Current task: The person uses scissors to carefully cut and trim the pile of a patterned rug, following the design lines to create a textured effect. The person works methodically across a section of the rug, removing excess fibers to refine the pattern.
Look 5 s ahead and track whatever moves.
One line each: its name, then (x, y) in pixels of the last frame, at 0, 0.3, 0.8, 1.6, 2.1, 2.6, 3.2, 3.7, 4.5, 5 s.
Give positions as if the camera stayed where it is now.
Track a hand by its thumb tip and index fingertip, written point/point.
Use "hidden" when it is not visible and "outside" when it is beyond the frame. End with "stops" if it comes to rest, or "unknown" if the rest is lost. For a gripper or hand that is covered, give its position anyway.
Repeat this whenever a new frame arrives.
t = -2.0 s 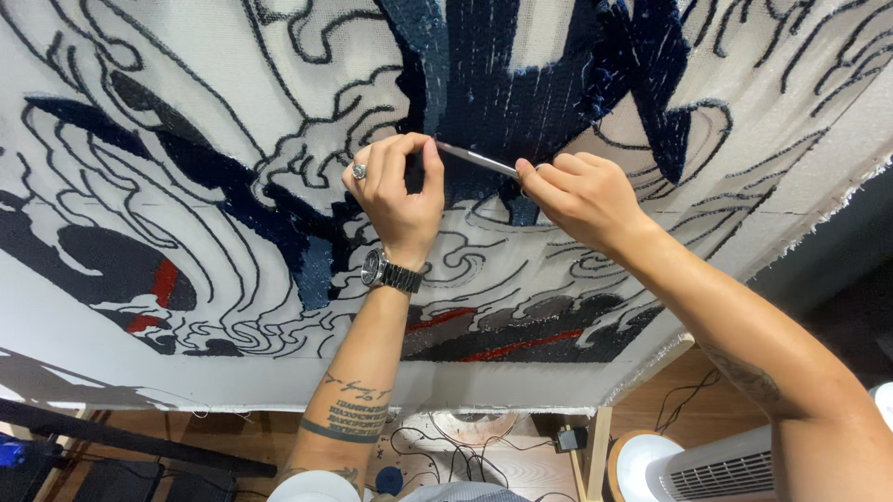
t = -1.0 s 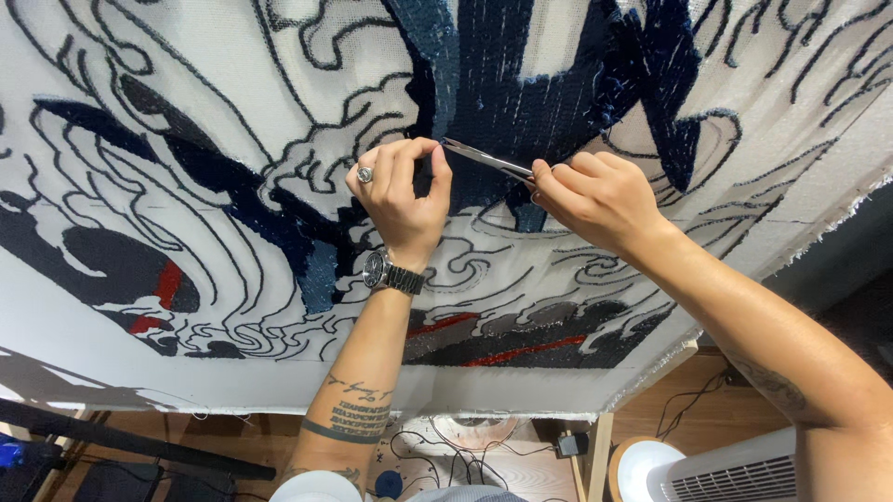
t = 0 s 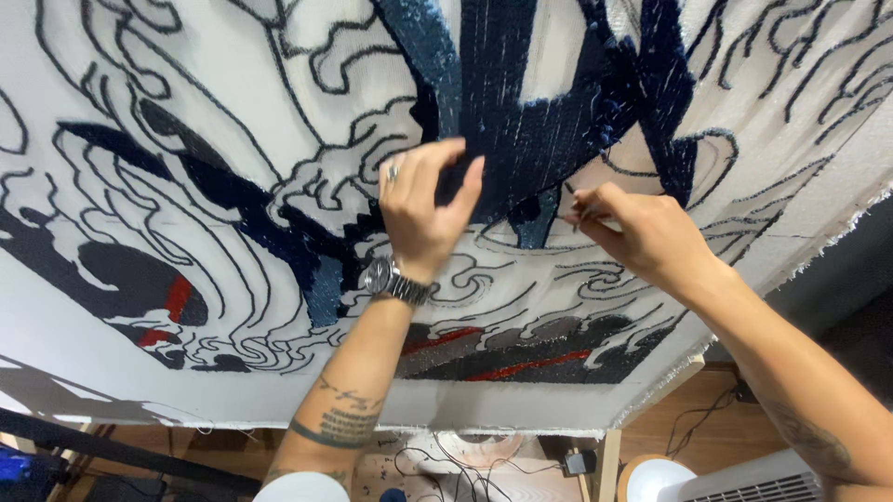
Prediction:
silver metal scissors: (578, 204) (564, 193) (542, 154) (586, 164) (583, 151) (593, 179) (667, 146) (644, 134) (624, 152) (623, 147)
left hand: (480, 162)/(467, 152) (480, 130)/(478, 125) (471, 134)/(471, 132) (515, 166)/(491, 179) (528, 109)/(527, 104) (532, 153)/(512, 175) (595, 91)/(593, 76) (589, 104)/(591, 76) (573, 111)/(575, 110) (576, 119)/(570, 126)
right hand: (580, 225)/(585, 211) (584, 223)/(582, 202) (571, 182)/(581, 162) (601, 202)/(622, 179) (605, 183)/(620, 165) (607, 210)/(626, 186) (664, 195)/(705, 177) (661, 178)/(687, 159) (635, 183)/(656, 166) (639, 185)/(649, 174)

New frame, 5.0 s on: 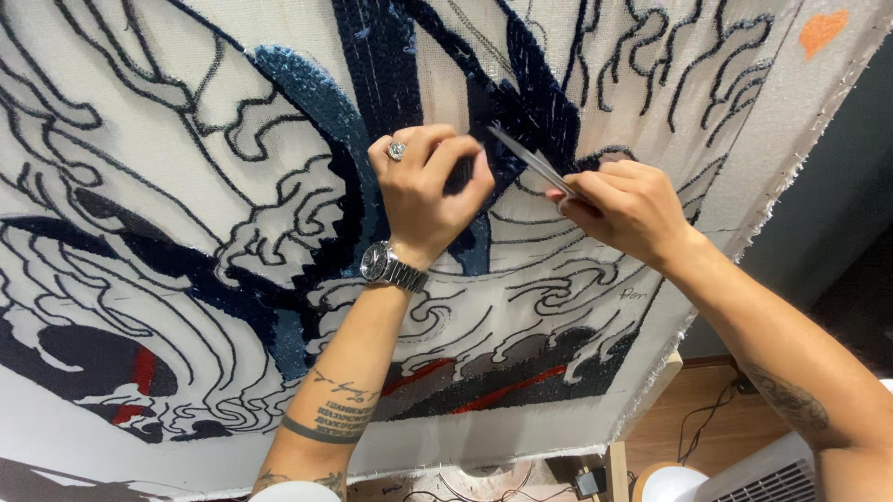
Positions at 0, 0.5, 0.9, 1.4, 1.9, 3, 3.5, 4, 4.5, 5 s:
left hand: (482, 151)/(477, 158) (489, 129)/(488, 117) (496, 132)/(495, 126) (493, 133)/(496, 127) (485, 127)/(485, 123) (481, 132)/(476, 126) (477, 141)/(474, 139) (488, 126)/(481, 120) (475, 148)/(476, 143) (480, 147)/(482, 147)
right hand: (563, 200)/(569, 189) (570, 198)/(593, 175) (565, 197)/(585, 177) (566, 188)/(574, 178) (565, 200)/(587, 177) (565, 196)/(585, 179) (562, 195)/(579, 180) (568, 199)/(587, 182) (558, 201)/(576, 185) (555, 194)/(568, 185)

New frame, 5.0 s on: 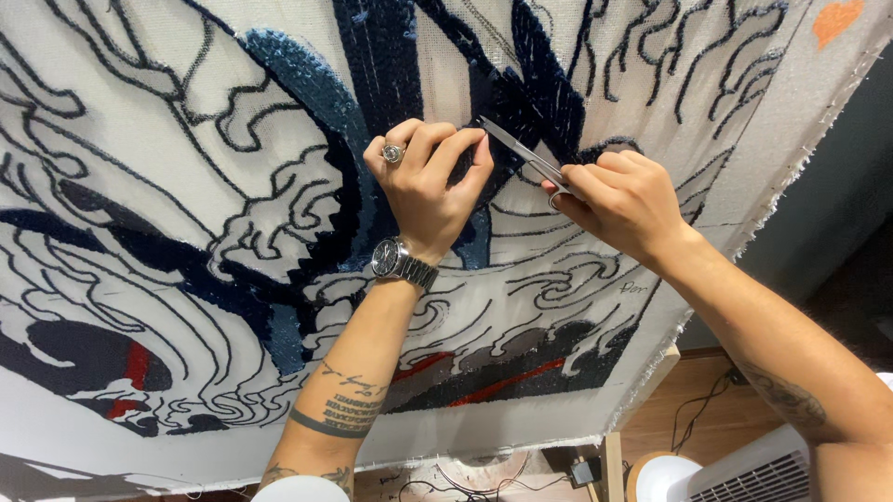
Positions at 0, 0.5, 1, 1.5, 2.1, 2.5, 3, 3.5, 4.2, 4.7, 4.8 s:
silver metal scissors: (534, 160) (571, 157) (560, 164) (557, 163) (573, 184) (562, 190) (554, 190) (558, 194) (555, 191) (573, 195) (575, 193)
left hand: (481, 138)/(483, 137) (498, 180)/(478, 189) (500, 139)/(495, 137) (499, 149)/(496, 153) (513, 162)/(515, 156) (500, 163)/(498, 158) (492, 162)/(487, 159) (500, 175)/(492, 161) (487, 181)/(481, 168) (511, 164)/(515, 141) (509, 158)/(515, 147)
right hand: (557, 186)/(569, 176) (588, 201)/(606, 182) (580, 200)/(597, 181) (583, 195)/(588, 185) (594, 220)/(612, 200) (583, 224)/(596, 206) (577, 218)/(583, 208) (575, 221)/(588, 207) (573, 218)/(585, 206) (591, 229)/(608, 209) (592, 227)/(611, 207)

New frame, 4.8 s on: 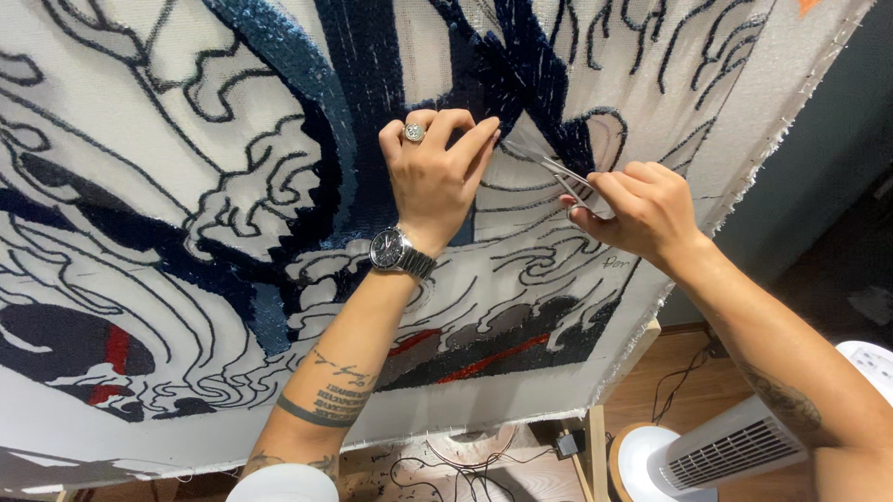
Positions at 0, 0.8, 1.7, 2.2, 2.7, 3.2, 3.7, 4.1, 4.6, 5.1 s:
silver metal scissors: (558, 170) (537, 157) (543, 155) (539, 160) (554, 159) (539, 167) (546, 167) (534, 164) (543, 158) (546, 176)
left hand: (491, 133)/(496, 121) (462, 142)/(459, 140) (471, 131)/(470, 125) (477, 130)/(477, 126) (490, 169)/(471, 188) (476, 138)/(477, 130) (482, 158)/(466, 171) (476, 131)/(476, 125) (487, 143)/(473, 151) (495, 156)/(491, 154)
right hand: (575, 204)/(593, 184) (564, 184)/(570, 179) (571, 186)/(576, 177) (557, 191)/(572, 173) (561, 195)/(576, 174) (557, 199)/(572, 182) (557, 199)/(569, 184) (553, 197)/(571, 179) (558, 187)/(564, 176) (566, 210)/(584, 193)

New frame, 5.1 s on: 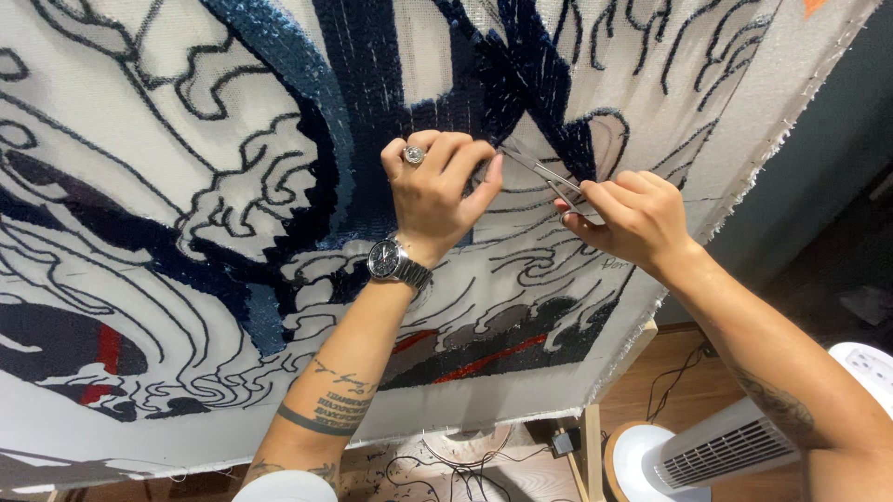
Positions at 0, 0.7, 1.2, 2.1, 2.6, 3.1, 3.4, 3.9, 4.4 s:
silver metal scissors: (548, 176) (550, 177) (545, 181) (534, 176) (565, 171) (589, 141) (582, 133) (564, 127) (558, 123)
left hand: (498, 155)/(494, 152) (487, 137)/(493, 135) (462, 145)/(461, 138) (457, 153)/(453, 141) (523, 217)/(531, 170) (515, 151)/(527, 114) (530, 71)/(527, 60) (508, 92)/(507, 87) (485, 103)/(484, 92)
right hand: (568, 210)/(586, 193) (567, 212)/(585, 195) (562, 214)/(577, 197) (557, 206)/(562, 196) (571, 206)/(586, 191) (588, 182)/(605, 171) (582, 176)/(610, 172) (572, 170)/(590, 155) (568, 163)/(586, 147)

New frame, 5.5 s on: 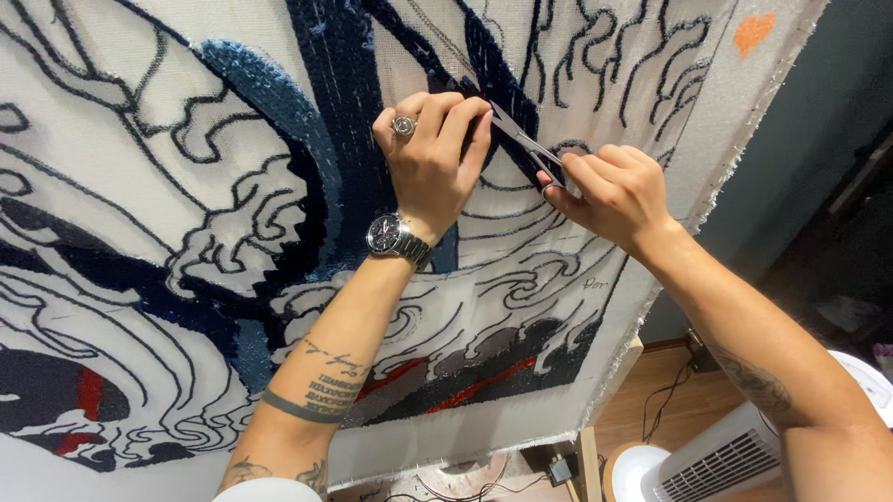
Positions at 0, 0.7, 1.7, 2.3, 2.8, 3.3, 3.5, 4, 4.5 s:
silver metal scissors: (532, 146) (549, 146) (542, 135) (513, 128) (509, 128) (502, 124) (500, 123) (501, 105) (450, 94)
left hand: (486, 111)/(484, 110) (488, 122)/(475, 112) (466, 110)/(444, 105) (447, 100)/(444, 97) (447, 101)/(440, 101) (448, 102)/(438, 102) (446, 102)/(438, 101) (429, 106)/(402, 102) (365, 53)/(365, 50)
right hand: (540, 182)/(568, 171) (561, 183)/(580, 166) (560, 158)/(579, 155) (536, 165)/(562, 149) (532, 163)/(555, 144) (529, 155)/(546, 140) (532, 152)/(545, 141) (528, 147)/(550, 133) (466, 132)/(514, 132)

